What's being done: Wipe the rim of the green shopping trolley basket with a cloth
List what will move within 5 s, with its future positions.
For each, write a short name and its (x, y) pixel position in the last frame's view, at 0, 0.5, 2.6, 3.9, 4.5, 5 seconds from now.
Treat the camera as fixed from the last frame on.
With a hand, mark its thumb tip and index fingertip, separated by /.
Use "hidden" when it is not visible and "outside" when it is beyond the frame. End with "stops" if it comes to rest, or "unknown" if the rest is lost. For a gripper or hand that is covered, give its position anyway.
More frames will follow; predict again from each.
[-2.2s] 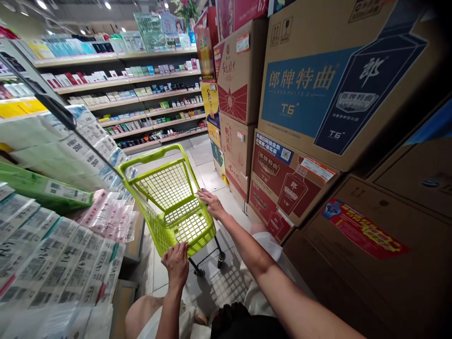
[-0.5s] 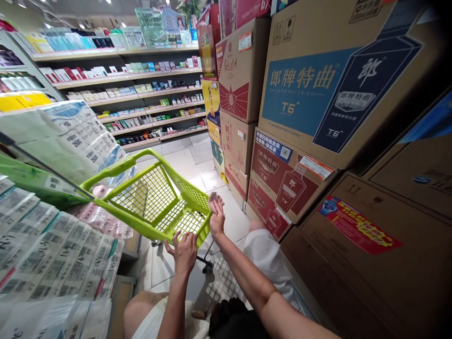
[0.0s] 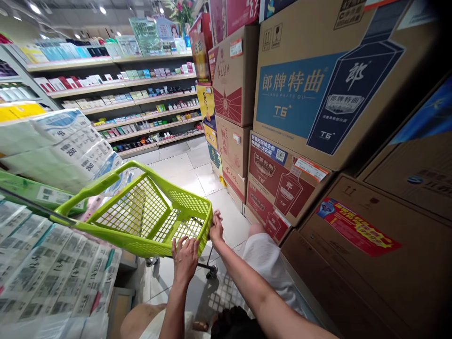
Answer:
green shopping trolley: (150, 215) (142, 219) (138, 223) (138, 228) (134, 232) (137, 229)
pink cloth: (216, 218) (213, 217) hidden (219, 218) (214, 204) (223, 221)
left hand: (196, 242)/(198, 242) (197, 241)/(202, 237) (200, 236)/(206, 235) (189, 231)/(188, 230) stops

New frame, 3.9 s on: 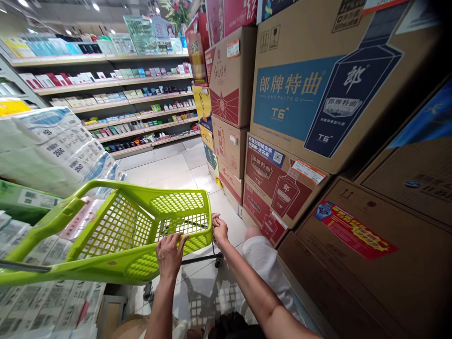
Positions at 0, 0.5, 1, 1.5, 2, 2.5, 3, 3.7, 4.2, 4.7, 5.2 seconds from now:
green shopping trolley: (129, 233) (125, 237) (128, 235) (134, 235) (131, 240) (132, 241) (136, 237) (142, 238) (145, 236) (142, 240) (145, 238)
pink cloth: (215, 220) (210, 206) (219, 223) (220, 221) (216, 212) (215, 212) (221, 225) (214, 218) (226, 206) (220, 222) (197, 234)
left hand: (184, 235)/(183, 234) (182, 236)/(181, 237) (182, 235)/(182, 234) (186, 229)/(185, 229) (184, 230)/(188, 227) (178, 235)/(179, 234) (186, 227)/(186, 227) (182, 239)/(187, 228) (183, 239)/(188, 228) (183, 239)/(187, 228) (171, 245)/(177, 237)
right hand: (212, 219)/(210, 214) (214, 220)/(204, 208) (218, 228)/(215, 221) (221, 224)/(218, 217) (219, 227)/(210, 213) (217, 228)/(209, 212) (218, 222)/(220, 211) (206, 227)/(211, 210) (214, 219)/(215, 206) (213, 223)/(211, 209) (198, 242)/(194, 225)

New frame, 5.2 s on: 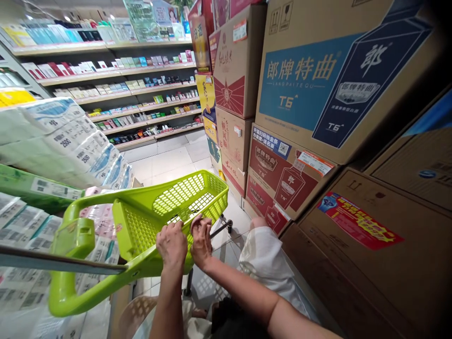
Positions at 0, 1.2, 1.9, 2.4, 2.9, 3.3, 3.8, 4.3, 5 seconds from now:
green shopping trolley: (150, 226) (147, 223) (144, 222) (151, 216) stops
pink cloth: (201, 224) (193, 217) (180, 234) (203, 221) (206, 224) (208, 226) (217, 206) (228, 188) (202, 200)
left hand: (176, 234)/(181, 226) (150, 253)/(157, 231) (125, 255)/(137, 239) (146, 247)/(152, 232) (146, 249)/(154, 234) (164, 237)/(167, 226) (166, 234)/(169, 225) (164, 235)/(168, 226) (164, 237)/(167, 224)
right hand: (201, 232)/(197, 216) (196, 230)/(183, 214) (181, 242)/(178, 233) (200, 225)/(205, 214) unknown

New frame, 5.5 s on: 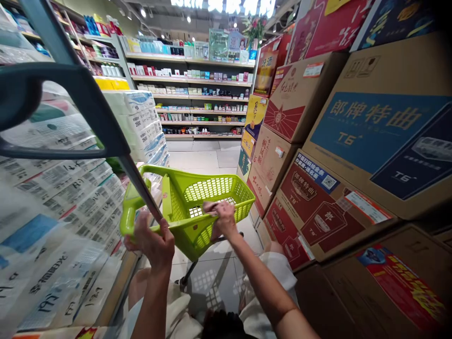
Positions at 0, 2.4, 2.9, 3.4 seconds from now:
green shopping trolley: (187, 205) (202, 197) stops
pink cloth: (213, 208) hidden (218, 230) (222, 221)
left hand: (164, 223)/(152, 218) (180, 225)/(188, 222) stops

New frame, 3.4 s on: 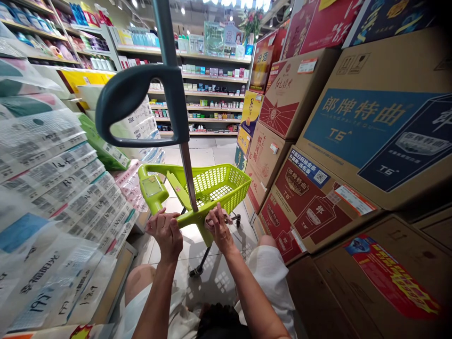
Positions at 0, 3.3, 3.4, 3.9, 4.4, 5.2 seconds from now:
green shopping trolley: (196, 191) (183, 193) (183, 193) (187, 190) (195, 192) (197, 196)
pink cloth: (218, 217) hidden (221, 200) (212, 215) (233, 209) (237, 212)
left hand: (172, 220)/(181, 218) (197, 216)/(200, 216) (200, 215)/(203, 216) (183, 208)/(190, 211) (188, 206)/(190, 198) (192, 208)/(190, 200)

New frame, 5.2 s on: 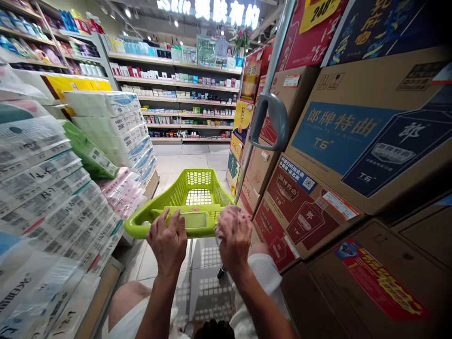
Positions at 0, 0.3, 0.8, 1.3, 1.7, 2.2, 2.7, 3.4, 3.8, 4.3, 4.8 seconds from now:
green shopping trolley: (189, 205) (188, 203) (187, 207) (192, 201) (194, 200) (190, 195) (181, 196) (190, 198) (190, 198) (185, 199) (180, 203)
pink cloth: (230, 220) (212, 211) (225, 220) (249, 202) (240, 202) (235, 194) (215, 197) (240, 186) (232, 193) (220, 203) (214, 218)
left hand: (183, 218)/(182, 210) (183, 219)/(181, 209) (180, 224)/(178, 212) (192, 222)/(188, 208) (196, 217)/(192, 204) (188, 218)/(186, 214) (186, 223)/(188, 217) (177, 222)/(188, 232) (188, 225)/(197, 232) (179, 221)/(188, 212) (186, 232)/(186, 212)
right hand: (226, 229)/(217, 216) (208, 215)/(205, 207) (222, 224)/(220, 211) (238, 214)/(243, 202) (233, 205)/(238, 197) (227, 198)/(227, 194) (202, 197)/(200, 195) (237, 182)/(236, 178) unknown

